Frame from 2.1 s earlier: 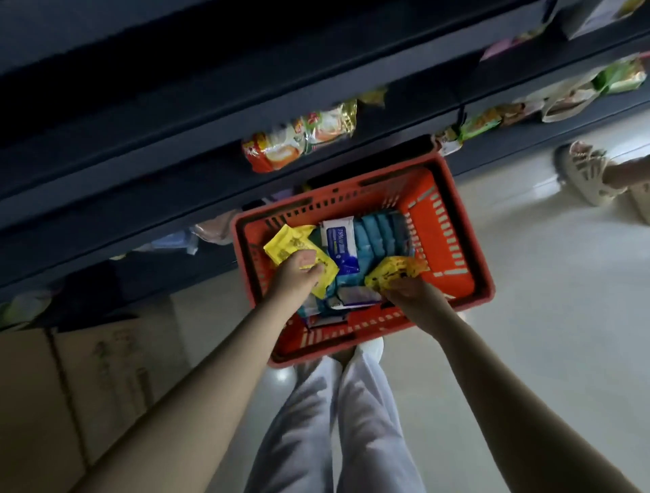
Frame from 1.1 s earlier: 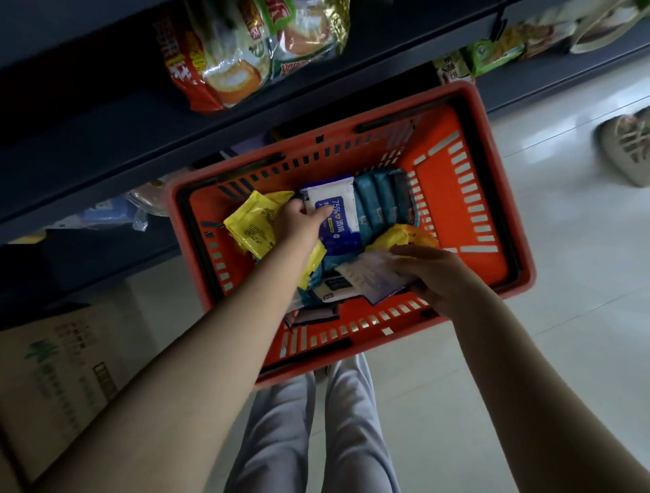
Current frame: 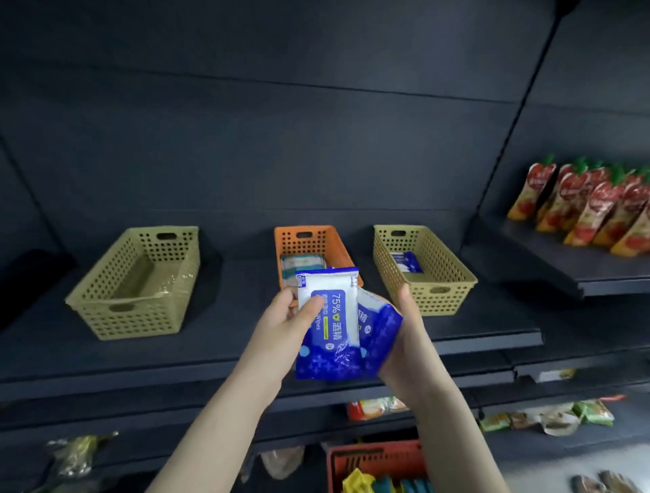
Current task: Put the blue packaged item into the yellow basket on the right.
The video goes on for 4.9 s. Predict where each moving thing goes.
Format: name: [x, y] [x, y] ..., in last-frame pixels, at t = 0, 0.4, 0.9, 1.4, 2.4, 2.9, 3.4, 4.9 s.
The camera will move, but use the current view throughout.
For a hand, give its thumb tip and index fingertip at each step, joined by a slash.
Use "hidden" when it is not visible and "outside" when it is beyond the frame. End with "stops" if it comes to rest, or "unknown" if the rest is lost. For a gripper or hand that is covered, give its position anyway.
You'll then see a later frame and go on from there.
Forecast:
blue and white alcohol wipes pack: [328, 325] [250, 285] [317, 240] [359, 222] [367, 220] [417, 234] [405, 269] [415, 268]
blue and white alcohol wipes pack: [374, 329] [314, 278] [382, 228] [412, 249] [407, 268] [409, 263] hidden hidden
left hand: [322, 295]/[320, 293] [243, 256]/[244, 260] [312, 225]/[308, 222] [347, 216]/[342, 215] [353, 222]/[353, 218] [382, 233]/[374, 229] [383, 241]/[380, 237] [316, 464]/[326, 449]
right hand: [396, 287]/[347, 292] [329, 269]/[326, 269] [391, 230]/[396, 232] [417, 248]/[423, 246] [408, 262]/[421, 264] [429, 232]/[433, 229] [412, 269]/[416, 268] outside

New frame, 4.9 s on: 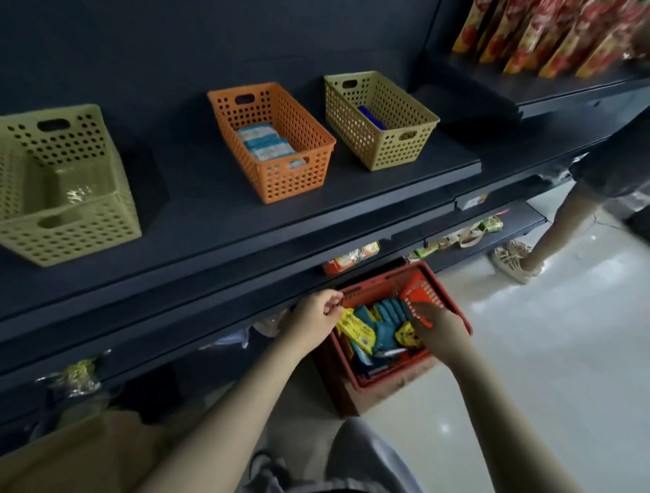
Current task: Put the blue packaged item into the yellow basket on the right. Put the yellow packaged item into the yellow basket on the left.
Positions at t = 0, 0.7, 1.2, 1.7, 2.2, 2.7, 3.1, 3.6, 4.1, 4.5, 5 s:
yellow duck wipes pack: [355, 329] [355, 329] [356, 330] [359, 321] [410, 299] [348, 295] [201, 333] [80, 247] outside outside outside
yellow duck wipes pack: [408, 334] [408, 334] [410, 333] [411, 320] [428, 259] [358, 248] [231, 264] [115, 187] [36, 109] [45, 135] [50, 164]
left hand: [340, 306]/[343, 294] [379, 340]/[369, 339] [359, 328]/[344, 334] [363, 319]/[355, 324] [397, 274]/[380, 278] [336, 242]/[318, 259] [163, 261]/[167, 260] [5, 169]/[19, 175] outside outside outside
right hand: [413, 321]/[413, 306] [443, 324]/[440, 319] [411, 330]/[408, 319] [411, 304]/[412, 310] [442, 241]/[426, 244] [374, 229]/[371, 239] [281, 221]/[259, 235] [145, 127]/[137, 157] [65, 54]/[61, 82] [50, 96]/[68, 121] [51, 135]/[64, 113]

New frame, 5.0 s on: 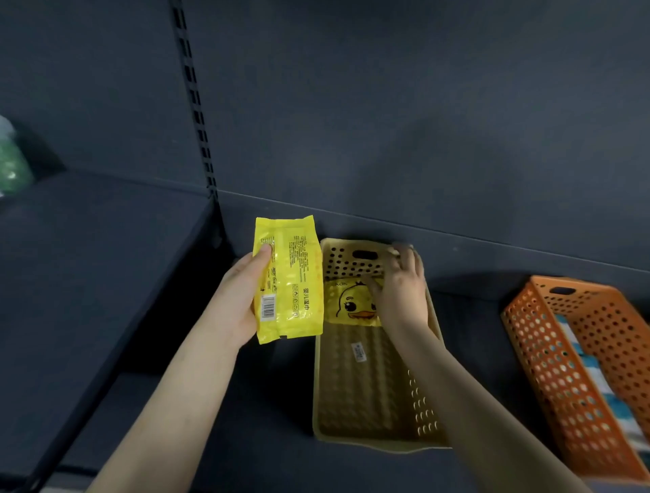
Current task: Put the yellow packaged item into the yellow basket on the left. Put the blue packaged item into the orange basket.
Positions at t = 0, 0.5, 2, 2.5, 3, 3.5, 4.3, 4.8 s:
yellow duck wipes pack: [289, 278] [279, 273] [361, 355] [354, 357] [353, 347] [363, 353] stops
left hand: [270, 246]/[285, 249] [253, 243]/[270, 242] [331, 255]/[325, 229] [329, 255]/[325, 229] [331, 256]/[326, 229] [354, 253]/[343, 226] outside outside
right hand: [368, 273]/[386, 250] [360, 273]/[357, 260] [372, 328]/[356, 305] [351, 370]/[347, 317] [356, 356]/[357, 319] [442, 309]/[450, 282] outside outside

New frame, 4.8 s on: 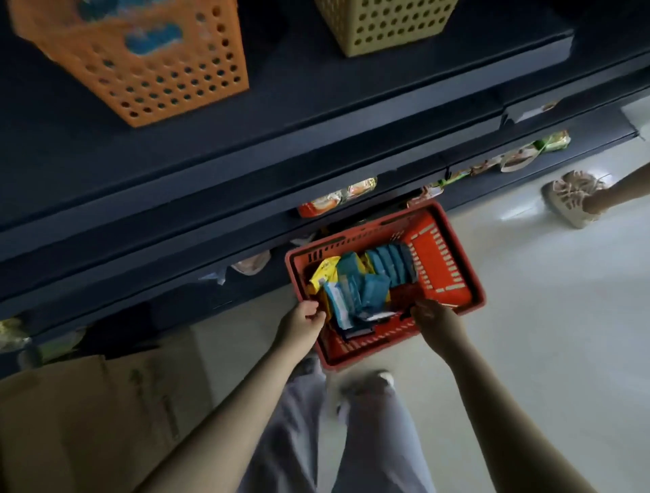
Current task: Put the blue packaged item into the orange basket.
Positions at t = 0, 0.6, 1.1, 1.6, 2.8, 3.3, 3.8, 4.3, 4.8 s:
light blue and white wipes pack: [338, 304] [338, 296] [351, 288] [389, 209] outside outside outside outside outside
light blue and white wipes pack: [375, 291] [374, 289] [397, 264] [505, 172] outside outside outside outside outside
left hand: [323, 312]/[319, 305] [341, 296]/[328, 292] [344, 280]/[338, 280] [357, 191]/[361, 195] outside outside outside outside outside
right hand: [415, 311]/[412, 305] [376, 290]/[382, 291] [404, 254]/[397, 252] [556, 111]/[476, 126] outside outside outside outside outside

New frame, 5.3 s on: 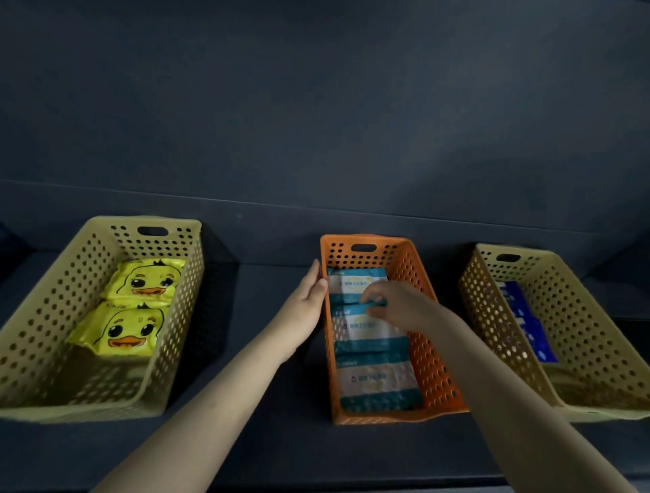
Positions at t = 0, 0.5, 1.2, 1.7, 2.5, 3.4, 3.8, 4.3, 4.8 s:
left hand: [326, 273]/[319, 255] [327, 273]/[327, 251] [217, 484]/[237, 453] outside outside outside outside outside outside
right hand: [366, 308]/[359, 300] [372, 316]/[365, 299] outside/[365, 448] outside outside outside outside outside outside

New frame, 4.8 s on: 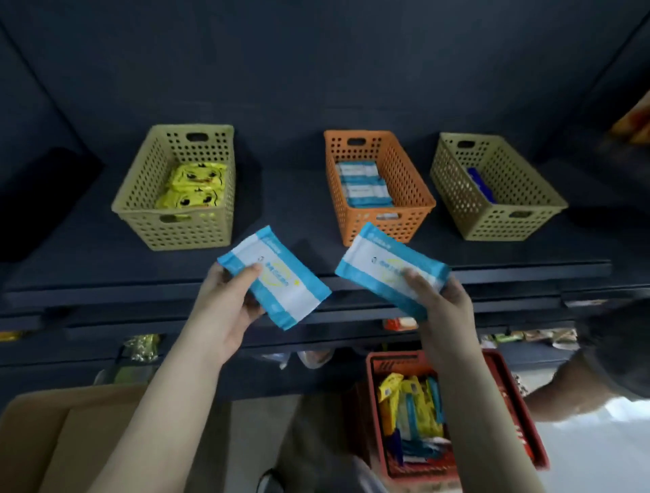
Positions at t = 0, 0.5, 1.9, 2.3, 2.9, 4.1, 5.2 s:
light blue and white wipes pack: [274, 278] [303, 188] [361, 149] [355, 170] [356, 165] hidden hidden
light blue and white wipes pack: [392, 270] [403, 178] [362, 190] [362, 190] [362, 190] hidden hidden
left hand: [259, 266]/[256, 255] [273, 171]/[267, 180] [331, 136]/[325, 127] [331, 143]/[326, 138] [335, 144]/[333, 147] [410, 402]/[411, 404] [446, 385]/[443, 388]
right hand: [407, 272]/[409, 265] [408, 162]/[418, 155] [368, 141]/[378, 136] [367, 156]/[372, 139] [368, 149]/[370, 148] [487, 438]/[480, 434] [457, 397]/[464, 399]

